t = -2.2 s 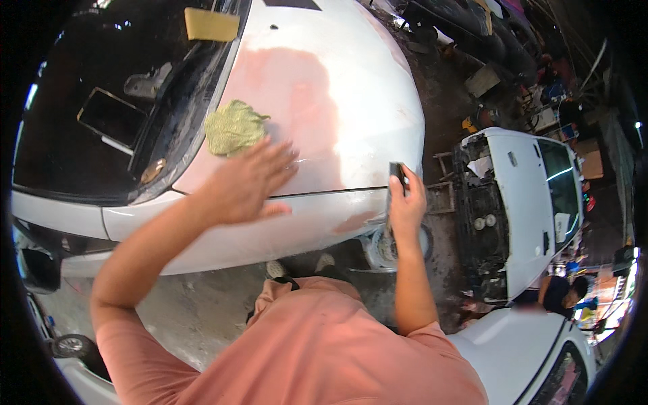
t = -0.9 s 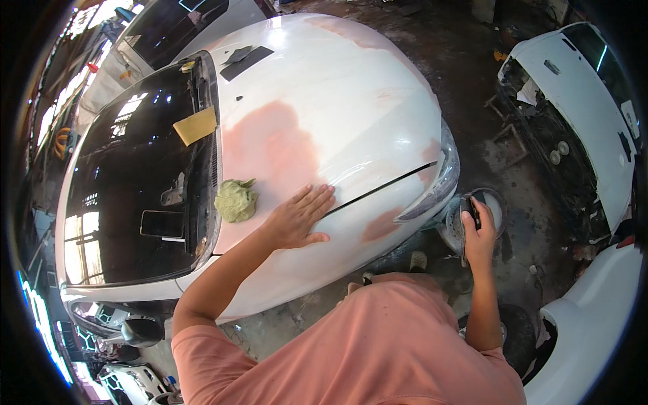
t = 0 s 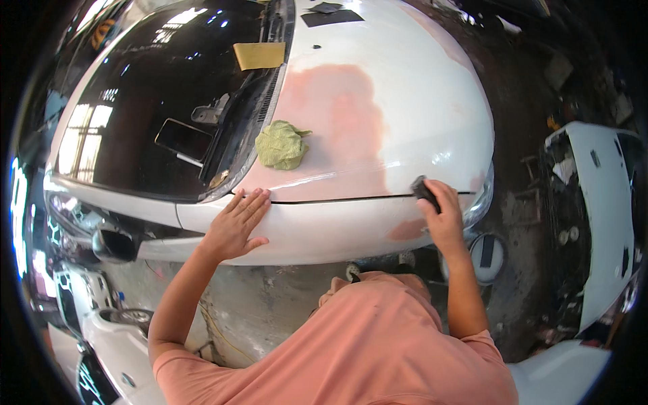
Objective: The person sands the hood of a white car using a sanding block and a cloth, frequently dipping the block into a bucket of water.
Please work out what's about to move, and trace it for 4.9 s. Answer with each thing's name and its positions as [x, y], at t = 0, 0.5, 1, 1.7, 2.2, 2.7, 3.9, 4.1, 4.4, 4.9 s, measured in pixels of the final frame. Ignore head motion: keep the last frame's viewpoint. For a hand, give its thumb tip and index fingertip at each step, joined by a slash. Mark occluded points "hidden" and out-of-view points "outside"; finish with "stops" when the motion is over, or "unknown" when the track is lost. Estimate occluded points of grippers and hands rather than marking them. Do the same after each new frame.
green cloth: [281, 146] [292, 141] [300, 131] [215, 209] [223, 196] [224, 192] [228, 196] [230, 192] [227, 198] [226, 195]
long black sanding block: [424, 192] [335, 189] [309, 198] [356, 191] [357, 193] [383, 186] [343, 187] [374, 188] [378, 190] [313, 195]
worn black sandpaper sheet: [422, 189] [331, 191] [305, 202] [356, 189] [363, 189] [389, 180] [348, 178] [381, 178] [384, 182] [315, 187]
left hand: [268, 243]/[267, 201] [312, 154]/[295, 134] [312, 133]/[299, 127] [221, 197]/[207, 198] [231, 186]/[215, 186] [233, 184]/[217, 184] [229, 189]/[213, 187] [231, 187]/[215, 184] [231, 190]/[214, 187] [230, 190]/[203, 188]
right hand: [421, 202]/[426, 181] [343, 198]/[327, 180] [316, 205]/[299, 189] [358, 199]/[343, 184] [363, 200]/[344, 185] [383, 190]/[365, 177] [360, 187]/[339, 177] [382, 191]/[362, 181] [389, 192]/[369, 183] [331, 198]/[308, 187]

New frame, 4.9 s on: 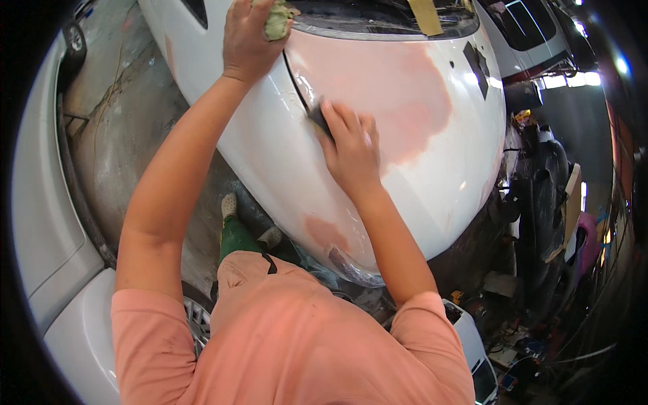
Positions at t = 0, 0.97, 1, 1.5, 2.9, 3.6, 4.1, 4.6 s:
green cloth: [277, 20] [396, 268] [397, 268] [440, 156] [433, 163] stops
long black sanding block: [320, 118] [421, 295] [420, 295] [420, 264] [442, 213] [438, 202] [437, 199] [423, 195]
yellow-backed sandpaper sheet: [424, 15] [424, 15] [424, 15] [424, 15] [424, 15] [405, 15] outside [420, 102]
worn black sandpaper sheet: [318, 115] [429, 297] [428, 297] [442, 265] [469, 121] [481, 52] stops
left hand: [280, 24]/outside [379, 264]/[405, 264] [381, 263]/[407, 262] [419, 203]/[437, 182] [461, 103]/[457, 105] [412, 6]/[419, 2] outside [414, 96]/[425, 86]
right hand: [324, 140]/[328, 110] [405, 287]/[419, 282] [404, 288]/[418, 283] [419, 251]/[429, 243] [419, 217]/[408, 213] [413, 207]/[403, 202] [417, 201]/[413, 194] [412, 194]/[415, 190]

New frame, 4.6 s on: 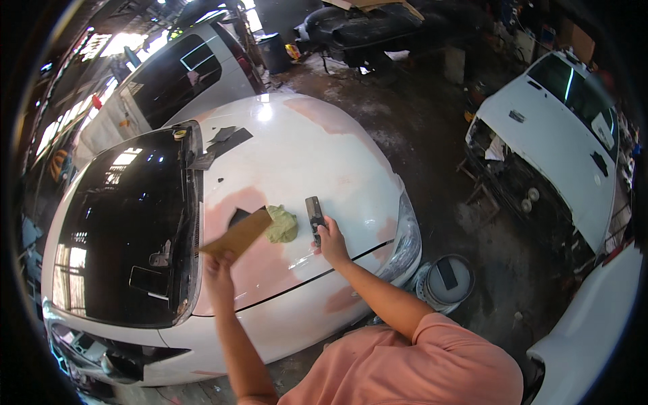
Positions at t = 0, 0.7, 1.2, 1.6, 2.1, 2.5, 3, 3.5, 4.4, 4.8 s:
yellow-backed sandpaper sheet: [238, 235] [308, 280] [368, 256] [362, 259] [349, 286] [358, 289] [379, 282] [378, 286] [366, 297] [350, 295]
left hand: [227, 252]/[223, 240] [312, 304]/[307, 294] [320, 277]/[347, 268] [349, 277]/[347, 270] [341, 287]/[343, 279] [352, 286]/[351, 277] [365, 287]/[368, 279] [364, 291]/[367, 280] [350, 300]/[352, 290] [341, 301]/[340, 291]
right hand: [319, 226]/[321, 218] [352, 252]/[352, 235] [387, 249]/[376, 238] [386, 249]/[380, 233] [384, 282]/[357, 279] [385, 291]/[367, 264] [382, 277]/[382, 263] [381, 278]/[380, 267] [380, 285]/[383, 290] [377, 295]/[371, 294]

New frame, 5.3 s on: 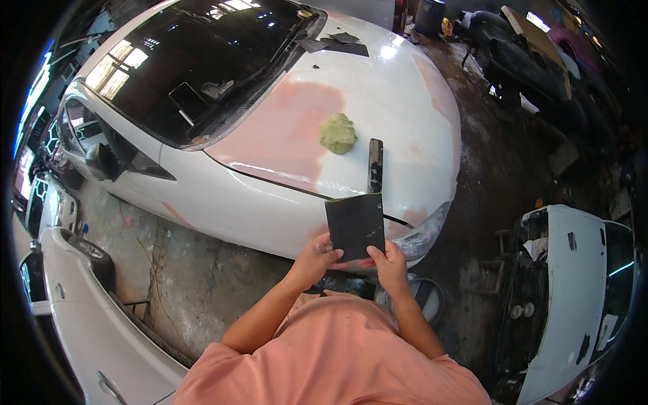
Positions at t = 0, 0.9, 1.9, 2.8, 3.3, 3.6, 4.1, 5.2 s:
green cloth: [337, 134] [337, 134] [337, 134] [347, 130] [424, 266] [405, 280] [383, 294] [294, 116]
long black sanding block: [375, 166] [363, 157] [290, 174] [427, 259] [416, 314] [397, 309] hidden [340, 103]
yellow-backed sandpaper sheet: [355, 227] [302, 191] [295, 168] [430, 253] [419, 310] hidden hidden [341, 101]
left hand: [343, 252]/[347, 236] [287, 185]/[295, 180] [289, 176]/[299, 170] [363, 158]/[354, 124] [412, 270]/[424, 259] [390, 310]/[394, 304] [382, 314]/[386, 308] [287, 130]/[292, 115]
right hand: [370, 246]/[366, 243] [359, 172]/[372, 159] [300, 186]/[319, 160] [419, 260]/[432, 253] [419, 309]/[413, 311] [405, 305]/[402, 308] [408, 309]/[406, 314] [338, 115]/[346, 108]

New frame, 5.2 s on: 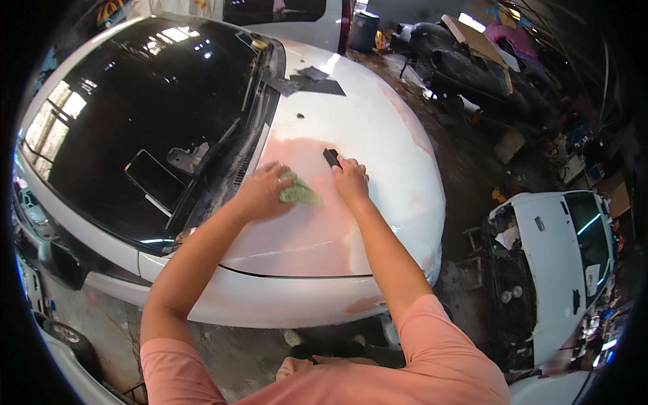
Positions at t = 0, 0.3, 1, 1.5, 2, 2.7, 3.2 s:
long black sanding block: [333, 160] [330, 180] [321, 152] [325, 169] [335, 189] [317, 131] [302, 129]
yellow-backed sandpaper sheet: [331, 157] [328, 177] [319, 150] [323, 168] [332, 187] [315, 129] [299, 128]
left hand: [287, 205]/[287, 185] [288, 205]/[290, 190] [287, 200]/[286, 187] [285, 200]/[285, 186] [286, 202]/[285, 187] [288, 203]/[289, 192] [285, 185]/[285, 170]
right hand: [332, 174]/[336, 164] [336, 186]/[339, 175] [329, 167]/[327, 153] [336, 178]/[333, 166] [340, 191]/[337, 177] [319, 143]/[320, 135] [304, 146]/[303, 135]

